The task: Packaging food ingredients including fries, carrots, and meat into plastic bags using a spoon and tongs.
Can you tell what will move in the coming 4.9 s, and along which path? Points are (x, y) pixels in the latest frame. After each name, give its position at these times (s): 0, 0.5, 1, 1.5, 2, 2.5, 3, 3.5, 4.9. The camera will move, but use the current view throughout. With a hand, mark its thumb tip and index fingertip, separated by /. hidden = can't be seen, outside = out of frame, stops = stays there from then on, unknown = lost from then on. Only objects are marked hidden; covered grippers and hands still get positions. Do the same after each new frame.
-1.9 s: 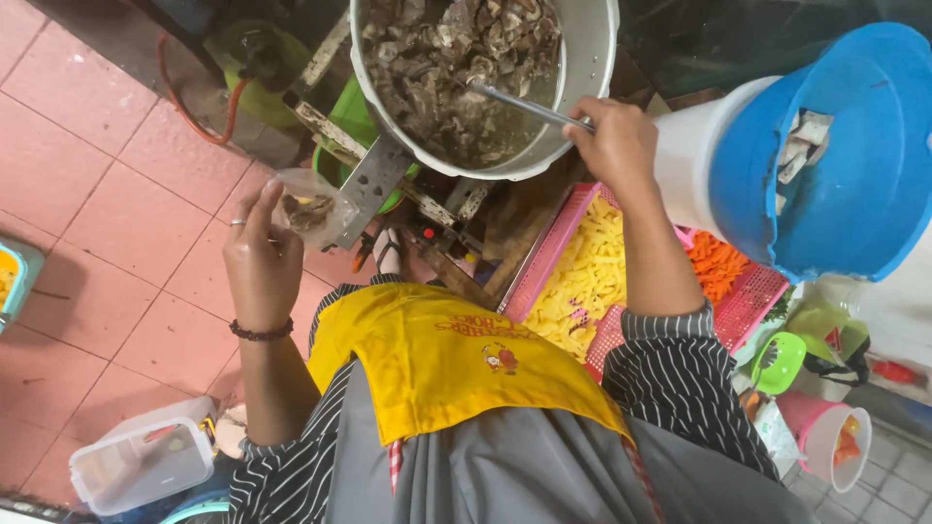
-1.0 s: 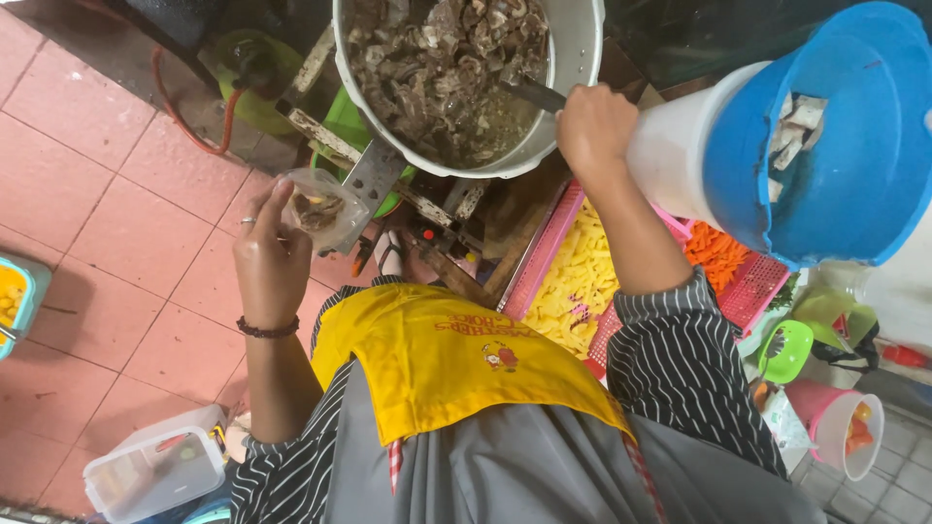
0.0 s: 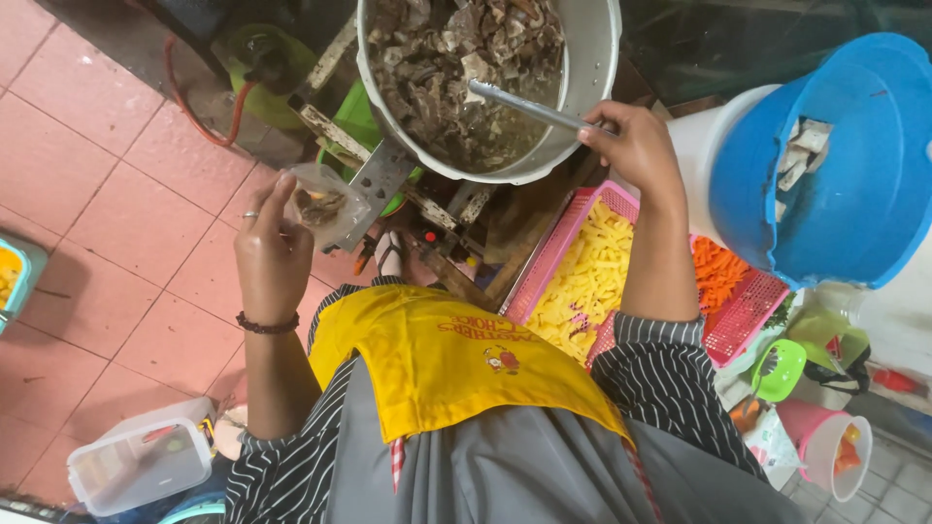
metal tongs: (530, 108) (528, 101) (531, 98) (508, 126) (507, 118) (518, 122) (494, 121) (502, 109) (488, 257)
clear plastic bag of meat: (322, 204) (347, 197) (321, 200) (320, 205) (325, 214) (341, 212) (328, 222) (333, 216) (416, 278)
left hand: (293, 227)/(292, 178) (311, 214)/(316, 166) (291, 219)/(294, 171) (295, 226)/(295, 177) (297, 234)/(296, 185) (314, 229)/(312, 179) (302, 237)/(298, 188) (311, 234)/(307, 183) (379, 272)/(395, 224)
right hand: (582, 135)/(588, 129) (557, 132)/(566, 122) (556, 133)/(566, 119) (541, 149)/(553, 140) (543, 137)/(551, 131) (550, 144)/(560, 139) (518, 137)/(530, 129) (550, 140)/(555, 142) (541, 286)/(546, 261)

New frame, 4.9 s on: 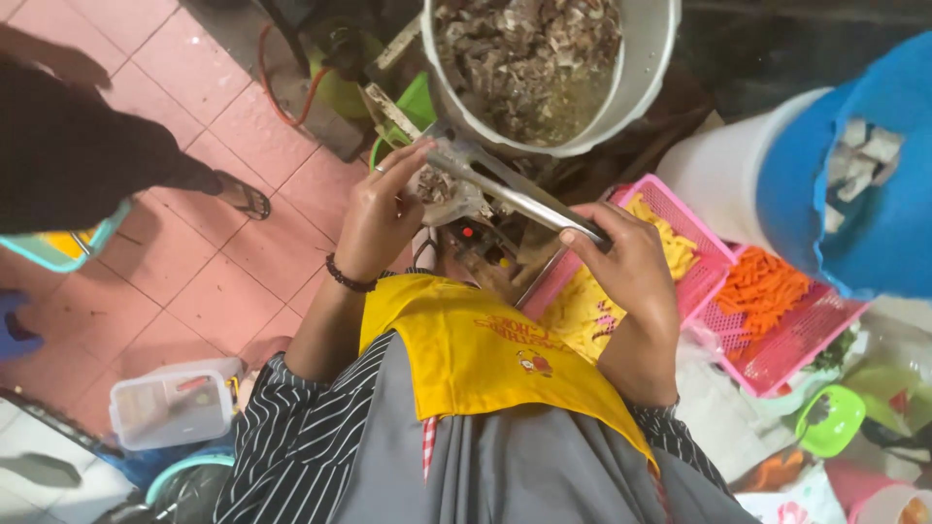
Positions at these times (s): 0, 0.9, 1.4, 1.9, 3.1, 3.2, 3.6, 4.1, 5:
metal tongs: (513, 189) (814, 466) (717, 491) (683, 434) (725, 434) stops
clear plastic bag of meat: (440, 189) (656, 406) (641, 337) (639, 338) (675, 354) (691, 369) (695, 362) stops
clear plastic bag for vegetables: hidden hidden hidden hidden outside outside outside (812, 516) outside
left hand: (408, 202)/(429, 152) (707, 446)/(745, 456) (664, 367)/(687, 363) (662, 363)/(697, 359) (767, 408)/(787, 401) (790, 437)/(806, 428) outside/(864, 521) (802, 489)/(783, 481) (808, 516)/(812, 511)
right hand: (562, 236)/(571, 213) (746, 496)/(749, 497) (678, 511)/(670, 512) (649, 451)/(653, 460) outside outside outside outside outside/(819, 514)

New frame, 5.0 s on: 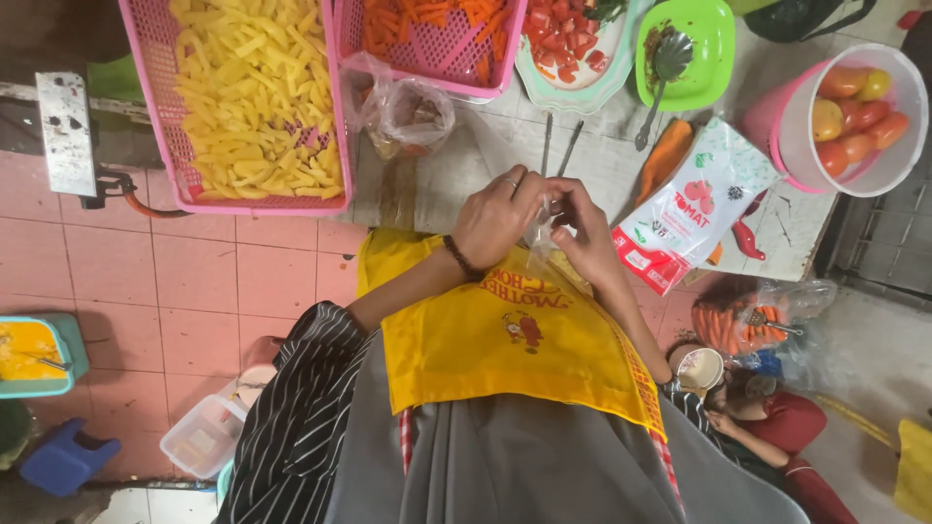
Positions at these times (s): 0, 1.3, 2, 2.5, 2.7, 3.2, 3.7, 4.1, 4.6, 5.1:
clear plastic bag for vegetables: (536, 211) (527, 194) (510, 209) (442, 161) (288, 171) (56, 216) (7, 205) outside (66, 143) (193, 130)
metal serving spoon: (664, 76) (664, 76) (664, 76) (668, 59) (669, 59) (417, 41) (288, 147) (282, 161) (282, 155) (234, 153)
left hand: (538, 199)/(532, 190) (519, 200)/(504, 174) (502, 195)/(503, 181) (407, 165)/(408, 154) (228, 199)/(233, 180) (33, 252)/outside outside outside (34, 161)/(1, 105) (185, 153)/(162, 89)
right hand: (547, 229)/(547, 187) (544, 209)/(543, 177) (528, 218)/(519, 200) (642, 106)/(674, 105) (650, 101)/(657, 106) (472, 112)/(466, 90) (320, 165)/(313, 153) (301, 183)/(299, 173) (319, 190)/(316, 182) (276, 166)/(266, 152)

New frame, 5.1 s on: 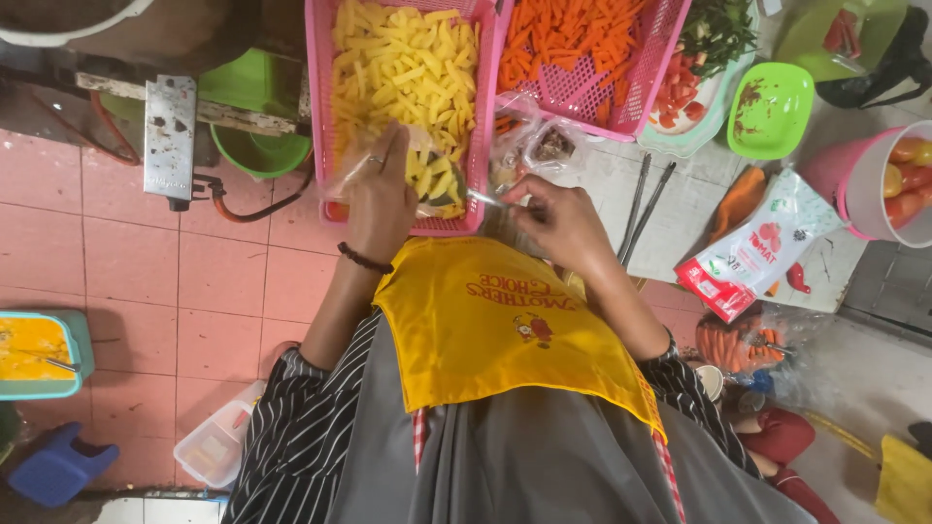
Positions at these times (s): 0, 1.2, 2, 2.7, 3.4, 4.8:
clear plastic bag for vegetables: (415, 167) (441, 143) (449, 140) (463, 147) (476, 162) (661, 185)
metal serving spoon: (460, 192) (581, 67) (570, 75) (589, 77) (534, 157) (755, 132)
left hand: (400, 186)/(400, 129) (418, 163)/(408, 106) (422, 164)/(418, 108) (439, 168)/(436, 112) (453, 167)/(452, 106) (636, 199)/(658, 157)
right hand: (512, 209)/(509, 197) (588, 88)/(589, 86) (574, 95)/(576, 91) (608, 116)/(608, 113) (575, 182)/(574, 172) (741, 168)/(739, 163)

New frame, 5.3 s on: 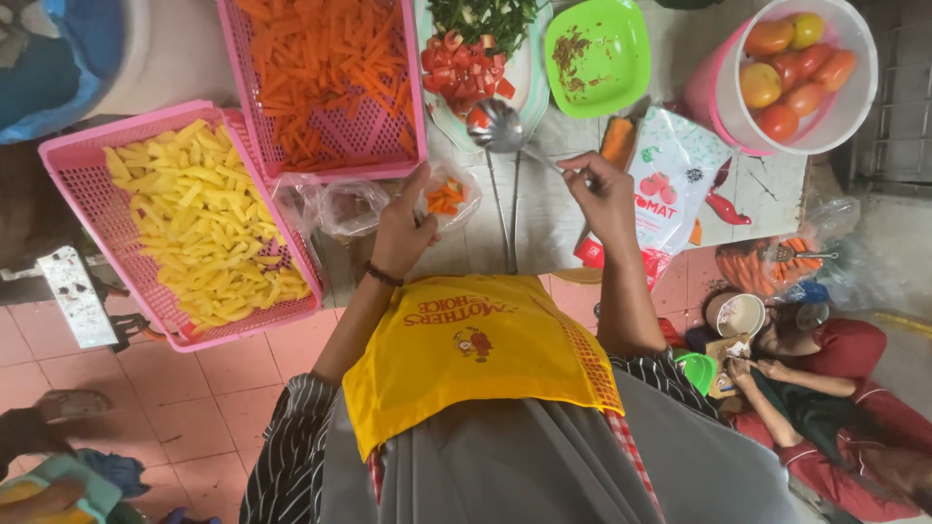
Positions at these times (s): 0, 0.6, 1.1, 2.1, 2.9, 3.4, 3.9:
clear plastic bag for vegetables: (447, 196) (447, 199) (437, 192) (436, 194) (438, 208) (430, 207) (428, 219)
metal serving spoon: (510, 137) (586, 60) (623, 60) (582, 69) (475, 198) (458, 224) (593, 94)
left hand: (430, 218)/(426, 167) (428, 223)/(425, 170) (417, 215)/(412, 162) (416, 216)/(411, 167) (428, 229)/(419, 180) (419, 240)/(412, 190) (411, 250)/(415, 210)
right hand: (573, 172)/(566, 166) (622, 101)/(620, 95) (651, 103)/(650, 94) (595, 121)/(594, 117) (542, 237)/(530, 233) (521, 245)/(515, 245) (607, 150)/(608, 142)

